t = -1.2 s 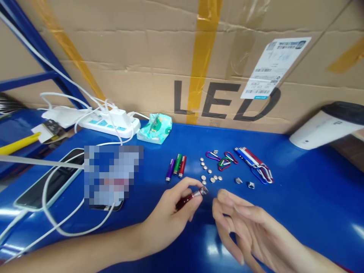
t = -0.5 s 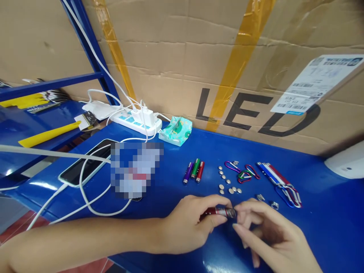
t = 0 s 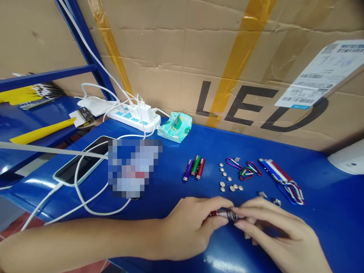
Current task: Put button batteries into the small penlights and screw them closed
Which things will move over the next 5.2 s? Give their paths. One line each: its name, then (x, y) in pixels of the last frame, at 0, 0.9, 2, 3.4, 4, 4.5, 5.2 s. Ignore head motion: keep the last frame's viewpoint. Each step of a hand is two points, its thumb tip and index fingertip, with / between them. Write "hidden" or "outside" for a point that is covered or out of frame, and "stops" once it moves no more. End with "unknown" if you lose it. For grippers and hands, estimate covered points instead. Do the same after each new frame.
dark red penlight with silver end cap: (221, 214) (221, 218) (220, 215) (222, 228) (223, 229) (222, 224) (221, 225)
left hand: (223, 218)/(235, 217) (227, 221)/(235, 229) (227, 219)/(233, 232) (232, 234)/(236, 250) (227, 233)/(230, 248) (227, 228)/(228, 242) (225, 227)/(225, 238)
right hand: (235, 221)/(231, 215) (231, 218)/(237, 222) (245, 223)/(240, 218) (248, 236)/(238, 231) (247, 234)/(240, 236) (237, 227)/(239, 226) (229, 229)/(236, 233)

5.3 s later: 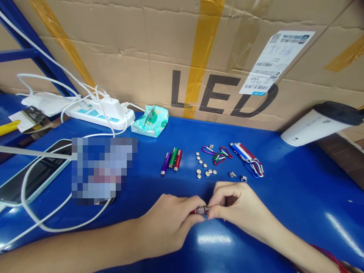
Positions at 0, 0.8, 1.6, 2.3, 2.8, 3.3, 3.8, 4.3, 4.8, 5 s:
dark red penlight with silver end cap: (197, 211) (198, 212) (202, 218) (202, 221) (199, 215) (203, 221) (194, 203) stops
left hand: (200, 212)/(201, 220) (200, 213)/(203, 223) (195, 223)/(200, 226) (197, 224)/(197, 227) (199, 219)/(205, 216) (192, 222)/(194, 229) (195, 203)/(205, 204) (196, 202)/(202, 201) (197, 204)/(203, 200) (197, 204)/(204, 202)
right hand: (201, 213)/(209, 214) (202, 217)/(211, 216) (202, 227)/(212, 226) (204, 235)/(215, 230) (204, 224)/(214, 220) (200, 230)/(211, 227) (200, 208)/(208, 208) (211, 204)/(204, 202) (208, 203)/(206, 202) (207, 202)/(206, 202)

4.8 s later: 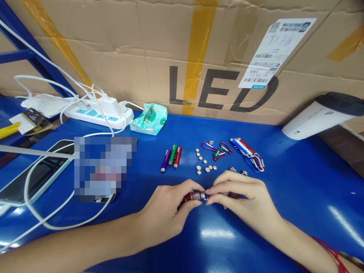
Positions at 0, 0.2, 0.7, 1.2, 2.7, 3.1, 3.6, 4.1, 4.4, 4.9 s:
dark red penlight with silver end cap: (194, 196) (194, 197) (194, 202) (199, 203) (196, 194) (193, 196) stops
left hand: (197, 199)/(203, 196) (197, 200)/(204, 198) (199, 204)/(205, 195) (200, 204)/(209, 202) (198, 197)/(205, 195) (198, 201)/(205, 196) (199, 201)/(203, 199) stops
right hand: (208, 198)/(206, 197) (207, 197)/(206, 197) (208, 198)/(207, 203) (198, 207)/(208, 209) (205, 191)/(215, 202) (228, 166)/(245, 187) (234, 168)/(249, 200) (235, 167)/(249, 200) (232, 168)/(248, 200) (226, 180)/(215, 193)

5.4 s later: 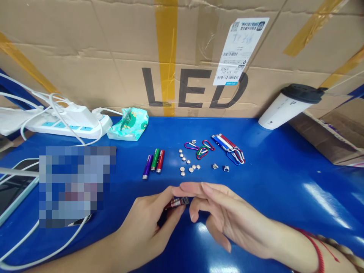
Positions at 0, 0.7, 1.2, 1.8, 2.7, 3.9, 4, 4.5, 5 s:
right hand: (199, 183)/(180, 190) (206, 190)/(208, 202) (210, 178)/(218, 196) (209, 183)/(219, 196) (209, 174)/(219, 194) (204, 176)/(191, 182) (203, 176)/(188, 180) (201, 177)/(186, 178) (203, 199)/(194, 190)

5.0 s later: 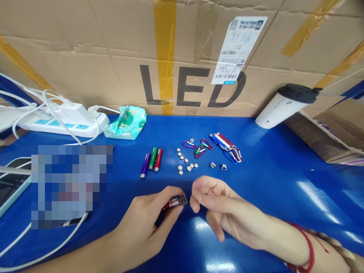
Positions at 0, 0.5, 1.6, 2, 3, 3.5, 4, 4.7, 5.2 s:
right hand: (200, 196)/(192, 188) (201, 198)/(195, 195) (215, 198)/(204, 183) (218, 207)/(206, 182) (219, 212)/(205, 185) (225, 214)/(213, 191) (225, 217)/(214, 191) (225, 206)/(219, 184) (211, 205)/(209, 179)

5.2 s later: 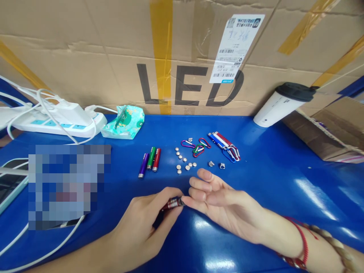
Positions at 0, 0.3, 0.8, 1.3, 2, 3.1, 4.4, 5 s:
right hand: (209, 204)/(207, 178) (208, 214)/(204, 178) (212, 215)/(208, 180) (210, 216)/(207, 179) (205, 219)/(204, 179) (213, 209)/(211, 177) (219, 218)/(219, 186) (216, 212)/(221, 185)

